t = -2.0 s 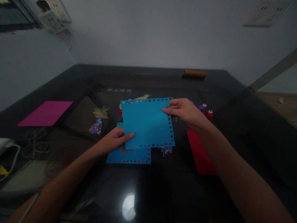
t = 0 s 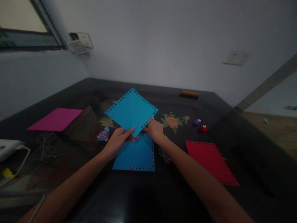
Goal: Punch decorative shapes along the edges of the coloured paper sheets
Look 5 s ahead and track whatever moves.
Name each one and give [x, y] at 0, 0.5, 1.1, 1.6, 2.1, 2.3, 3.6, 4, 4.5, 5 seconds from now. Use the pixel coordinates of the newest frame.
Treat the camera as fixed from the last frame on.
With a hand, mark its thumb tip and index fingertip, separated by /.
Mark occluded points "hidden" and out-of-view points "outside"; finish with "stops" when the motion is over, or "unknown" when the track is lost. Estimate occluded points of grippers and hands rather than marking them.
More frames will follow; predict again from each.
blue paper sheet with punched edges: [132, 111] [133, 113] [136, 116] [160, 123] [156, 126] [155, 125] [158, 126] stops
green craft punch: hidden hidden [165, 133] [183, 149] [177, 152] [177, 152] [175, 155] stops
left hand: [136, 129]/[137, 136] [137, 130]/[137, 138] [141, 135]/[140, 146] [164, 144]/[161, 160] [162, 150]/[159, 162] [162, 150]/[159, 163] [163, 154]/[161, 162] stops
right hand: [142, 126]/[147, 124] [147, 125]/[150, 122] [162, 135]/[164, 131] [177, 153]/[178, 143] [176, 156]/[172, 148] [175, 158]/[173, 150] [171, 160]/[170, 152] stops

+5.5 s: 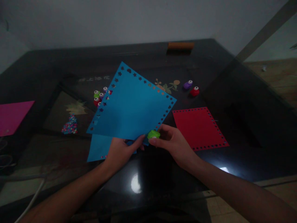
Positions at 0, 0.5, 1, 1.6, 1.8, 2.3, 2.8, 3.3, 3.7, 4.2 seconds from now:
blue paper sheet with punched edges: [131, 104] [131, 105] [131, 104] [131, 103] [130, 104] [128, 104] [124, 101] [118, 99] stops
green craft punch: [154, 135] [154, 135] [154, 135] [154, 134] [153, 134] [153, 135] [152, 132] [158, 125] [160, 122] [157, 127]
left hand: [144, 136]/[142, 144] [143, 136]/[141, 144] [143, 136]/[142, 144] [143, 136]/[142, 144] [143, 135]/[142, 145] [143, 135]/[142, 145] [142, 134]/[141, 143] [139, 129]/[138, 140] stops
right hand: [147, 142]/[150, 134] [148, 142]/[149, 133] [148, 142]/[150, 133] [148, 139]/[149, 131] [148, 140]/[149, 131] [146, 140]/[149, 133] [146, 141]/[148, 130] [161, 120]/[153, 122] [162, 117]/[154, 123] [157, 125]/[152, 126]

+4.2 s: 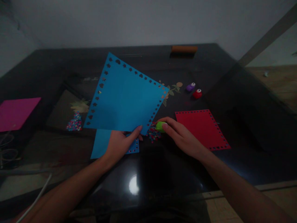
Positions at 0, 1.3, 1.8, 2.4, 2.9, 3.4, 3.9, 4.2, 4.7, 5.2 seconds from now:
blue paper sheet with punched edges: [124, 98] [126, 100] [127, 99] [135, 101] [147, 111] [152, 114] [156, 114] [164, 115] [185, 110] [189, 107]
green craft punch: [161, 127] [161, 130] [165, 123] [184, 107] [192, 92] [195, 98] [197, 99] [201, 97] stops
left hand: [142, 127]/[140, 137] [144, 127]/[143, 133] [143, 125]/[142, 133] [145, 125]/[140, 141] [153, 132]/[146, 144] [155, 135]/[149, 148] [156, 137]/[151, 150] [162, 136]/[156, 147] [174, 128]/[167, 132] [167, 129]/[163, 128]
right hand: [161, 125]/[155, 126] [160, 126]/[156, 131] [161, 126]/[158, 119] [182, 110]/[182, 103] [191, 94]/[190, 90] [193, 99]/[191, 96] [196, 100]/[193, 94] [201, 104]/[194, 102] [202, 111]/[195, 109] [205, 108]/[202, 107]

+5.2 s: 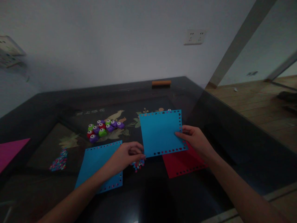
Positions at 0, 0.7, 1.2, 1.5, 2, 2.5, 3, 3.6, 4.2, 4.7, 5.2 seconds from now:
blue paper sheet with punched edges: [163, 133] [166, 132] [179, 138] [185, 138] [184, 140] [183, 148] [183, 150] stops
left hand: [146, 156]/[144, 155] [146, 151]/[144, 160] [155, 156]/[150, 158] [164, 158]/[158, 158] [162, 158]/[157, 156] [162, 158]/[156, 158] [162, 162]/[162, 151] [165, 166]/[164, 149] unknown
right hand: [174, 133]/[174, 131] [177, 133]/[177, 131] [190, 137]/[189, 135] [195, 139]/[194, 137] [194, 141]/[193, 140] [194, 148]/[193, 142] [193, 149]/[193, 142] stops

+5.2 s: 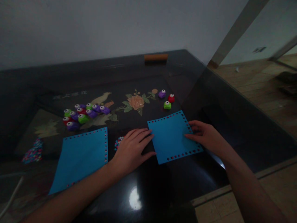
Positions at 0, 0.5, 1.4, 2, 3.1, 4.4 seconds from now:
left hand: [154, 153]/[154, 136] [155, 153]/[155, 136] [154, 152]/[155, 135] [151, 152]/[147, 151] [61, 140]/[67, 135] [75, 146]/[74, 137]
right hand: [185, 135]/[184, 127] [185, 135]/[185, 125] [187, 134]/[185, 126] [188, 129]/[187, 125] [98, 141]/[102, 127] [98, 141]/[97, 131]

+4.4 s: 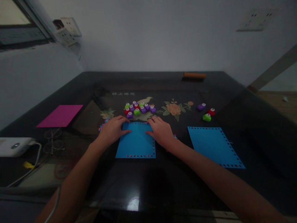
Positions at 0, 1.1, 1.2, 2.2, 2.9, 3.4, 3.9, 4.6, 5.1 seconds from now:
blue paper sheet with punched edges: [136, 139] [137, 133] [138, 133] [182, 122] [181, 123] [183, 121] stops
left hand: [130, 130]/[129, 123] [124, 116]/[124, 116] [127, 116]/[126, 117] [172, 126]/[170, 131] [170, 127]/[167, 135] [161, 117]/[158, 125] [136, 109]/[135, 109] [138, 115]/[136, 110] [137, 110]/[134, 106]
right hand: [148, 132]/[148, 124] [146, 126]/[146, 123] [148, 128]/[148, 129] [188, 129]/[184, 127] [186, 132]/[181, 128] [186, 130]/[183, 128] [187, 129]/[184, 127] stops

